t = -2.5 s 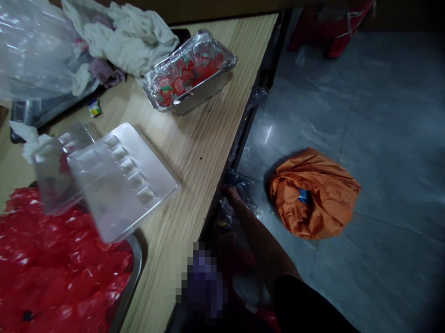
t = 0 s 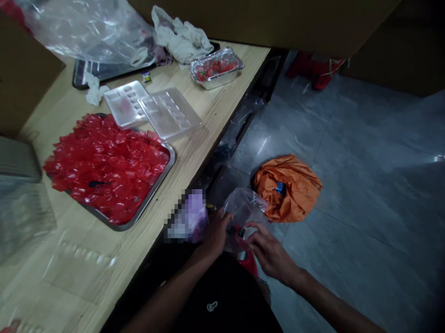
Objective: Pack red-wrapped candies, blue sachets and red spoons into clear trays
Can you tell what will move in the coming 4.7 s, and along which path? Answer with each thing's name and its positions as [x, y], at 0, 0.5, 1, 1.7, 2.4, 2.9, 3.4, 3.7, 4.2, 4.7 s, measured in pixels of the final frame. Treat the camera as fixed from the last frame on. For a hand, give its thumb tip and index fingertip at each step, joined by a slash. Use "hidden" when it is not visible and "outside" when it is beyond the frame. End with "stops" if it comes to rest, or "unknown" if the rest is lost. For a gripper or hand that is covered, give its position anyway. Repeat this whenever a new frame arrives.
clear plastic bag: [243, 215] [253, 226] [223, 196] hidden hidden hidden hidden hidden hidden hidden
left hand: [225, 224]/[234, 219] [250, 250]/[262, 224] [222, 211]/[225, 197] outside outside outside outside outside outside outside

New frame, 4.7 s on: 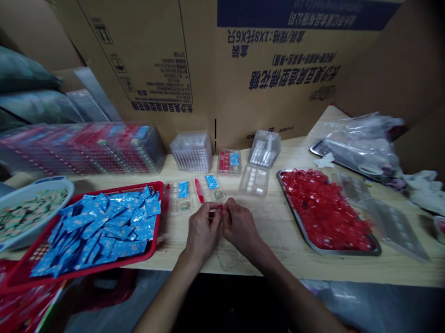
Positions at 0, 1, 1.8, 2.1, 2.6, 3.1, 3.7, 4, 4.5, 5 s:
red-wrapped candy: [220, 210] [220, 212] [228, 215] [221, 215] hidden hidden hidden hidden hidden hidden
red-wrapped candy: hidden hidden hidden hidden [235, 215] [226, 203] [231, 206] [231, 207] [225, 209] [223, 210]
left hand: [221, 210]/[221, 210] [222, 213]/[217, 208] [231, 225]/[236, 225] [222, 220]/[227, 220] [223, 212]/[227, 203] [228, 198]/[226, 196] [234, 211]/[233, 201] [232, 211]/[234, 198] [225, 216]/[227, 206] [224, 209]/[222, 204]
right hand: [226, 212]/[223, 214] [237, 214]/[228, 210] [226, 253]/[222, 256] [238, 232]/[235, 220] [242, 229]/[237, 206] [234, 215]/[230, 203] [237, 211]/[235, 214] [236, 213]/[234, 215] [236, 213]/[232, 212] [235, 212]/[229, 203]

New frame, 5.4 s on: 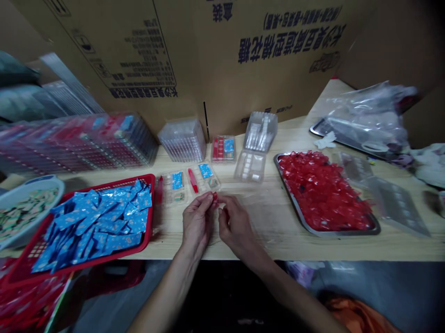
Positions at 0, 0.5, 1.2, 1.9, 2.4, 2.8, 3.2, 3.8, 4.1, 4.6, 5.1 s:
red-wrapped candy: [215, 198] [217, 203] [217, 212] hidden hidden hidden hidden hidden [213, 214] stops
red-wrapped candy: hidden hidden hidden [224, 200] [218, 201] [218, 204] [220, 205] [217, 212] [237, 209] [212, 207] [212, 208]
left hand: [215, 198]/[211, 195] [215, 201]/[213, 199] [216, 217]/[226, 216] [223, 204]/[223, 200] [220, 202]/[218, 197] [218, 203]/[216, 198] [217, 209]/[219, 199] [217, 210]/[217, 203] [197, 202]/[195, 196] [211, 204]/[211, 198] [212, 210]/[212, 206]
right hand: [221, 211]/[213, 199] [221, 210]/[219, 209] [225, 212]/[224, 200] [222, 209]/[220, 198] [220, 205]/[221, 205] [220, 205]/[220, 201] [219, 212]/[219, 206] [223, 215]/[224, 209] [242, 216]/[243, 207] [212, 209]/[215, 208] [218, 215]/[217, 216]

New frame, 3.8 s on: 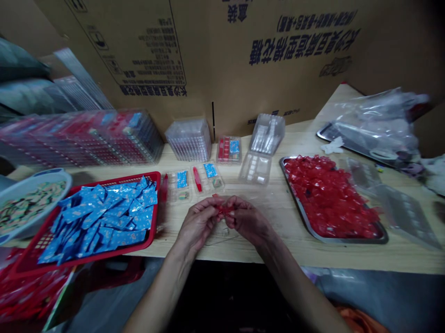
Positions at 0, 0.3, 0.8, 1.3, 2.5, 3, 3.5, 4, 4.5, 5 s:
red-wrapped candy: [224, 211] [245, 209] [219, 206] [218, 207] [227, 215] [222, 223] stops
left hand: [224, 210]/[224, 202] [203, 200]/[201, 194] [219, 203]/[218, 197] [219, 209]/[218, 205] [228, 210]/[232, 205] [228, 210]/[226, 200] [225, 210]/[219, 197] [223, 209]/[221, 201] [223, 214]/[226, 205] [221, 229]/[221, 225]
right hand: [230, 214]/[231, 208] [250, 217]/[251, 208] [218, 208]/[221, 207] [223, 214]/[222, 216] [232, 215]/[222, 208] [226, 213]/[227, 211] [224, 211]/[224, 211] [224, 211]/[224, 210] [227, 213]/[224, 214] [245, 202]/[241, 199]

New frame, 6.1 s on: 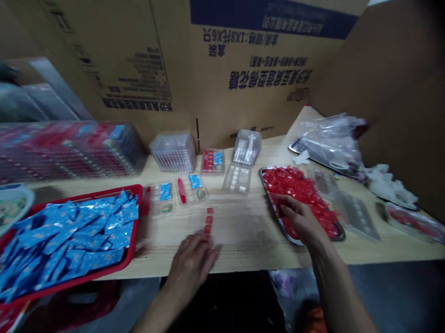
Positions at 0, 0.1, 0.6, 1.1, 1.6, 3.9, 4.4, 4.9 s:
left hand: [212, 251]/[214, 248] [215, 240]/[216, 242] [249, 222]/[251, 217] [236, 201]/[236, 192] [231, 201]/[230, 197] unknown
right hand: [278, 205]/[274, 199] [276, 209]/[272, 203] [258, 220]/[254, 203] [310, 213]/[308, 198] [315, 202]/[310, 197] unknown

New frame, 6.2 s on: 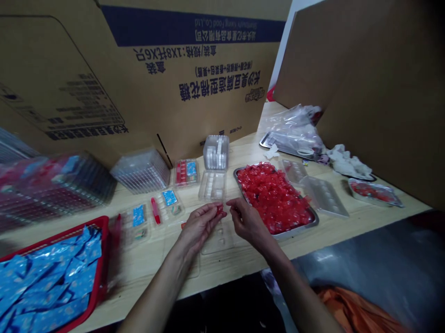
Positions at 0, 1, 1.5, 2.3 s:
red-wrapped candy: hidden hidden [262, 195] [230, 220]
left hand: [220, 209]/[220, 205] [210, 212]/[207, 208] [217, 224]/[224, 227] [222, 225]/[229, 225]
right hand: [234, 211]/[227, 206] [244, 209]/[233, 196] [266, 191]/[262, 191] [231, 218]/[227, 220]

